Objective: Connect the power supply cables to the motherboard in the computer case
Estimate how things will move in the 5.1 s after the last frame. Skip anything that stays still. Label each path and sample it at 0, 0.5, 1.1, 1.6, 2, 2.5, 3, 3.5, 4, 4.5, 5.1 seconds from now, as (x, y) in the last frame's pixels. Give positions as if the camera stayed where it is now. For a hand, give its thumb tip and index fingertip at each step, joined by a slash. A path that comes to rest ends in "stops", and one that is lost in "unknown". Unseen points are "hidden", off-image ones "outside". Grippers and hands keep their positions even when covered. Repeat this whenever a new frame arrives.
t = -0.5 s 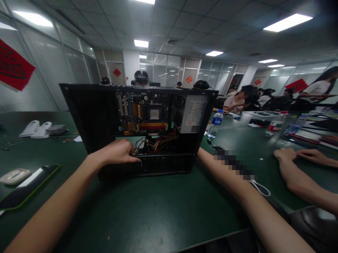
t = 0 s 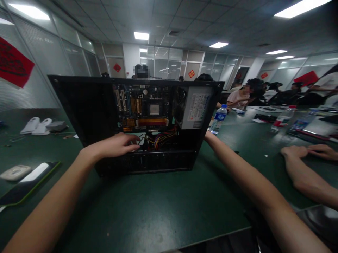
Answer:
multicolored power supply cable bundle: (160, 139) (160, 139) (160, 139) (160, 140) (158, 139) (153, 141) (149, 133) (174, 149) (178, 152) stops
left hand: (141, 146)/(141, 143) (147, 146)/(149, 145) (152, 128)/(151, 130) (145, 146)/(150, 144) (153, 152)/(153, 151) (152, 141)/(153, 143) (139, 125)/(145, 128) (174, 151)/(175, 146) (174, 155)/(183, 136) (173, 148)/(180, 127) (173, 149)/(181, 127)

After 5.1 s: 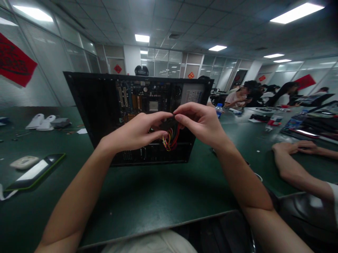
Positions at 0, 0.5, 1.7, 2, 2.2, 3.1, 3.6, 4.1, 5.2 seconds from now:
left hand: (168, 135)/(175, 118) (169, 136)/(175, 119) (160, 138)/(166, 120) (159, 137)/(166, 119) (159, 137)/(167, 119) (160, 138)/(166, 123) stops
right hand: (174, 118)/(173, 116) (174, 118)/(172, 116) (162, 129)/(158, 118) (160, 135)/(154, 116) stops

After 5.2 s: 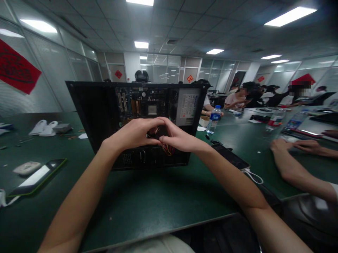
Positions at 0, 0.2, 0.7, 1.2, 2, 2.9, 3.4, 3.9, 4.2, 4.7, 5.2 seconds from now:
multicolored power supply cable bundle: (165, 143) (165, 144) (163, 141) (163, 143) (160, 141) (153, 138) (153, 139) (150, 138) stops
left hand: (159, 143)/(166, 126) (159, 143)/(166, 126) (156, 141)/(159, 125) (156, 137)/(160, 122) (154, 131)/(157, 126) (146, 132)/(150, 131) (147, 131)/(147, 129) (147, 132)/(146, 132) stops
right hand: (160, 140)/(152, 121) (159, 140)/(152, 120) (163, 128)/(153, 123) (161, 137)/(154, 136) (159, 130)/(155, 130) (160, 135)/(159, 132) (159, 137)/(158, 134) (156, 132)/(154, 132) (153, 132)/(152, 130) stops

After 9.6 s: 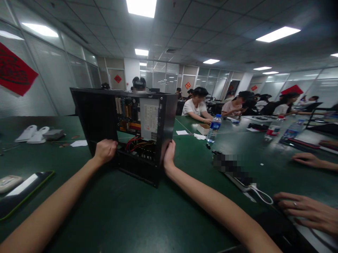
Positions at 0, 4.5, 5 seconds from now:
black computer case: (129, 134) (118, 133) (142, 130)
left hand: (116, 143)/(116, 149) (100, 149)/(99, 146) (127, 153)/(130, 154)
right hand: (167, 143)/(166, 136) (159, 140)/(153, 148) unknown

